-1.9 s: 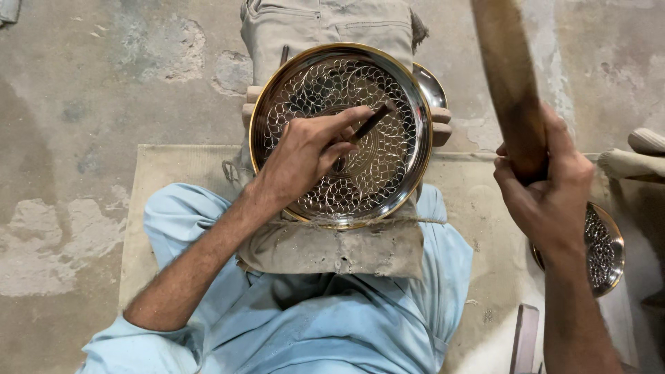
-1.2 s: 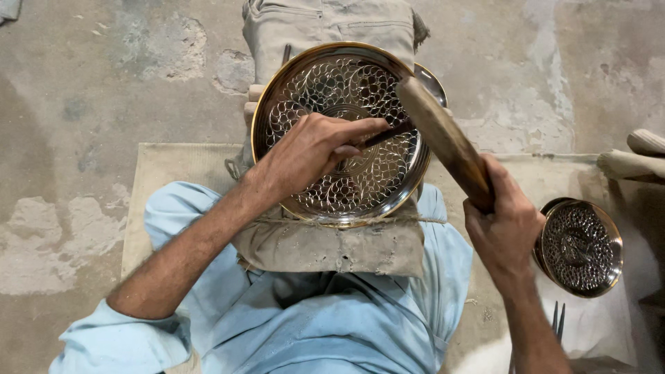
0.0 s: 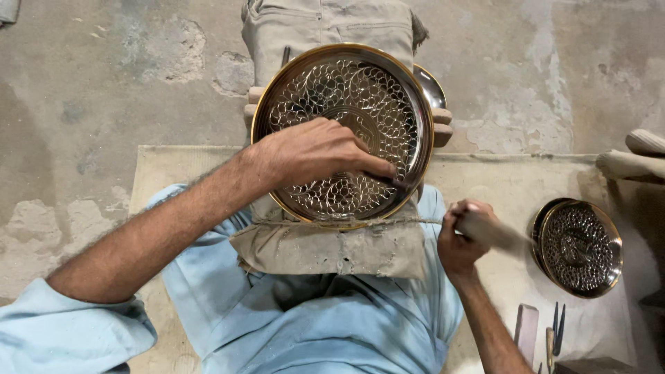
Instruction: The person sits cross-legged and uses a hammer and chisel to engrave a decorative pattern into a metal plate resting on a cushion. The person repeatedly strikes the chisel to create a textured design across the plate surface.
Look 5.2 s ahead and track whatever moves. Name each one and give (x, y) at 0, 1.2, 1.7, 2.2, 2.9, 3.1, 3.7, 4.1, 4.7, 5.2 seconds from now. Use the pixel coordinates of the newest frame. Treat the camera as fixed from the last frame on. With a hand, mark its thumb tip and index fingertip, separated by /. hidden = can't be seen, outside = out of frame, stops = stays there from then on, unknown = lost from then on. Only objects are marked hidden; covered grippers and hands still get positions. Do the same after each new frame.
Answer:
wooden mallet stick: (488, 231) (455, 77) (423, 103) (431, 111) (443, 117) (506, 96) (465, 154) (488, 200) (476, 254) (464, 169)
dark metal chisel: (380, 177) (361, 123) (366, 128) (367, 129) (371, 134) (371, 133) (379, 149) (385, 166) (378, 190) (384, 165)
left hand: (363, 166)/(405, 165) (353, 143)/(367, 110) (351, 149)/(368, 111) (351, 150)/(370, 111) (355, 154)/(374, 116) (353, 155)/(374, 116) (356, 165)/(389, 135) (359, 167)/(393, 154) (355, 177)/(392, 180) (362, 166)/(403, 150)
right hand: (445, 211)/(469, 200) (483, 142)/(488, 85) (479, 154)/(486, 105) (482, 164)/(483, 124) (481, 173)/(496, 130) (476, 168)/(495, 132) (464, 202)/(477, 179) (448, 211)/(468, 199) (443, 208)/(460, 209) (440, 213)/(467, 192)

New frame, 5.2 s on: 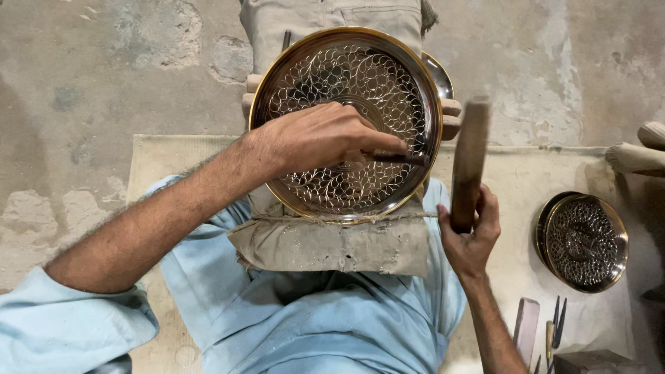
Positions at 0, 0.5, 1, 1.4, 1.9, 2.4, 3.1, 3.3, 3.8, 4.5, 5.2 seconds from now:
wooden mallet stick: (470, 164) (465, 221) (499, 226) (464, 157) (455, 105) (457, 113) (467, 114) (453, 110) (460, 109) (457, 120) (469, 105)
dark metal chisel: (391, 158) (391, 178) (389, 174) (385, 144) (361, 122) (351, 114) (364, 125) (364, 123) (364, 122) (356, 118) (345, 96)
left hand: (368, 158)/(412, 142) (368, 174)/(411, 165) (360, 156)/(407, 159) (358, 151)/(391, 132) (346, 143)/(362, 102) (346, 139)/(351, 96) (352, 142)/(368, 106) (350, 143)/(369, 105) (351, 140)/(370, 101) (347, 144)/(355, 102) (345, 118)/(346, 78)
right hand: (444, 208)/(473, 188) (452, 209)/(467, 207) (452, 206)/(467, 202) (472, 192)/(484, 179) (500, 148)/(498, 99) (511, 160)/(488, 101) (511, 146)/(516, 100) (503, 146)/(499, 97) (504, 145)/(500, 99) (502, 162)/(505, 108) (457, 176)/(466, 145)

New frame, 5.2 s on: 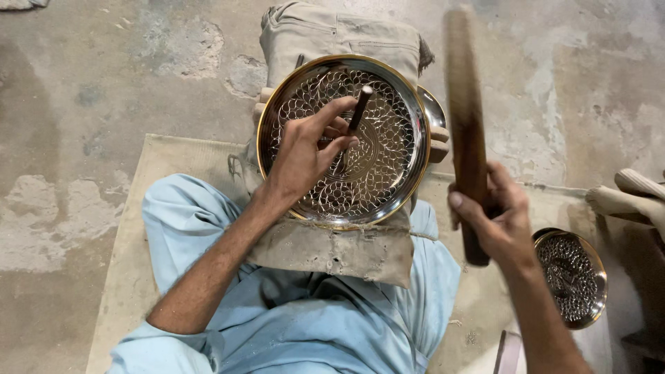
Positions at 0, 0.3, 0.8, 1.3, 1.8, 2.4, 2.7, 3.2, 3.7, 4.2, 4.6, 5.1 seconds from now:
wooden mallet stick: (467, 135) (487, 120) (464, 97) (464, 106) (480, 83) (464, 99) (449, 89) (422, 98) (424, 97) (425, 94) (454, 102) (460, 124)
dark metal chisel: (355, 117) (358, 118) (361, 119) (359, 119) (356, 118) (343, 117) (324, 124) (310, 141) (310, 138) (319, 128) (341, 122) (359, 123)
left hand: (353, 136)/(358, 101) (351, 135)/(363, 103) (352, 139)/(363, 106) (351, 137)/(361, 102) (347, 135)/(357, 104) (340, 129)/(344, 100) (333, 137)/(319, 107) (327, 144)/(302, 128) (330, 143)/(309, 141) (333, 138)/(316, 118) (339, 132)/(341, 106) (352, 134)/(363, 106)
right hand: (452, 198)/(462, 171) (471, 175)/(498, 128) (499, 151)/(494, 96) (501, 154)/(492, 98) (509, 141)/(517, 80) (500, 119)/(471, 82) (481, 97)/(439, 63) (442, 94)/(371, 82) (449, 93)/(376, 79) (455, 90)/(401, 67) (475, 113)/(442, 79) (494, 156)/(477, 105)

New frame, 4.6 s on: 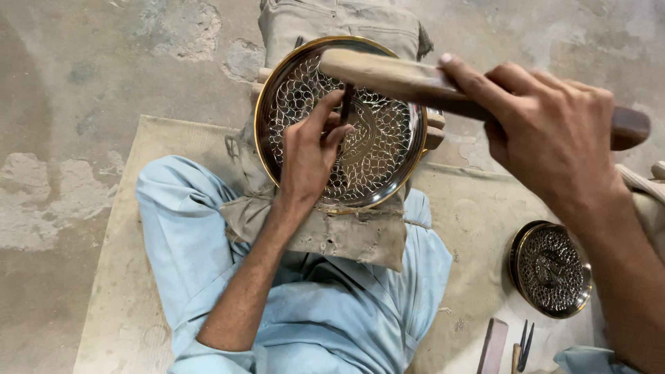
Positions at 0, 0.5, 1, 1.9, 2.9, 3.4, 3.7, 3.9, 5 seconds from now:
wooden mallet stick: (462, 93) (463, 119) (461, 119) (483, 71) (466, 120) (468, 131) (471, 114) (467, 106) (401, 81)
dark metal chisel: (345, 111) (363, 113) (332, 113) (354, 110) (355, 115) (355, 112) (356, 115) (353, 114) (313, 128)
left hand: (342, 122)/(346, 94) (355, 124)/(369, 95) (345, 131)/(325, 94) (349, 126)/(357, 93) (352, 133)/(357, 98) (347, 129)/(358, 95) (348, 129)/(360, 95) (345, 125)/(357, 94) (331, 138)/(314, 125)
right hand: (482, 107)/(453, 70) (495, 152)/(482, 100) (485, 139)/(458, 101) (499, 131)/(516, 66) (505, 149)/(491, 106) (494, 151)/(480, 111) (509, 131)/(508, 91) (501, 130)/(485, 88) (457, 92)/(421, 59)

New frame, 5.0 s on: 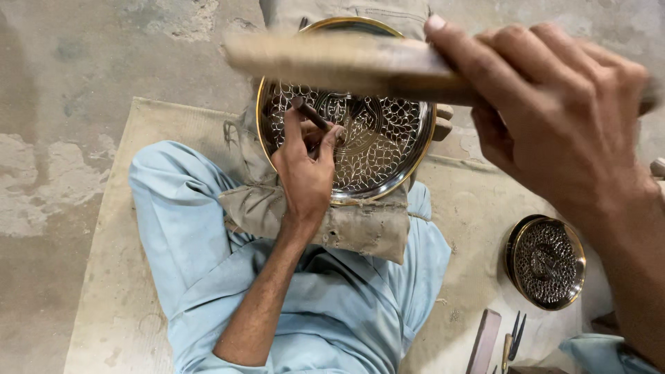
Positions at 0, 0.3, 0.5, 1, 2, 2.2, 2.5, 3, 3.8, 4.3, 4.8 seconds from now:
wooden mallet stick: (416, 71) (390, 84) (396, 90) (406, 87) (502, 79) (499, 75) (475, 102) (474, 103) (473, 108) (450, 89) (431, 90)
dark metal chisel: (315, 117) (315, 124) (316, 125) (320, 120) (360, 102) (361, 100) (361, 103) (359, 104) (356, 109) (335, 111) (318, 126)
left hand: (334, 129)/(317, 114) (337, 129)/(316, 123) (338, 128)/(320, 119) (340, 129)/(324, 119) (352, 121)/(364, 81) (350, 113)/(365, 83) (352, 117)/(366, 82) (350, 122)/(361, 85) (347, 122)/(361, 87) (337, 124)/(330, 86) (334, 132)/(316, 119)
right hand: (475, 83)/(441, 46) (452, 97)/(414, 55) (452, 94)/(406, 46) (477, 105)/(431, 46) (511, 134)/(532, 68) (507, 127)/(526, 65) (514, 135)/(500, 81) (514, 135)/(500, 84) (512, 131)/(498, 88) (502, 96)/(462, 64) (485, 87)/(415, 45)

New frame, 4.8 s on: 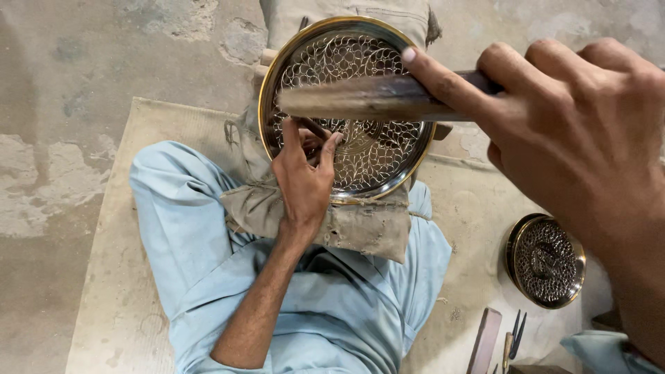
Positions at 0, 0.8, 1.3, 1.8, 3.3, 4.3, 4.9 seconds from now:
wooden mallet stick: (431, 97) (418, 94) (418, 80) (458, 82) (470, 120) (465, 142) (499, 155)
dark metal chisel: (317, 130) (316, 131) (316, 117) (337, 111) (368, 117) (357, 115) (384, 67)
left hand: (333, 136)/(315, 123) (335, 133)/(312, 122) (334, 130)/(315, 111) (344, 133)/(332, 97) (353, 141)/(370, 102) (347, 133)/(359, 93) (379, 94)/(394, 38)
right hand: (486, 94)/(416, 52) (464, 80)/(401, 52) (476, 86)/(431, 47) (507, 95)/(476, 50) (492, 180)/(508, 126) (500, 183)/(491, 131) (417, 218)/(426, 203)

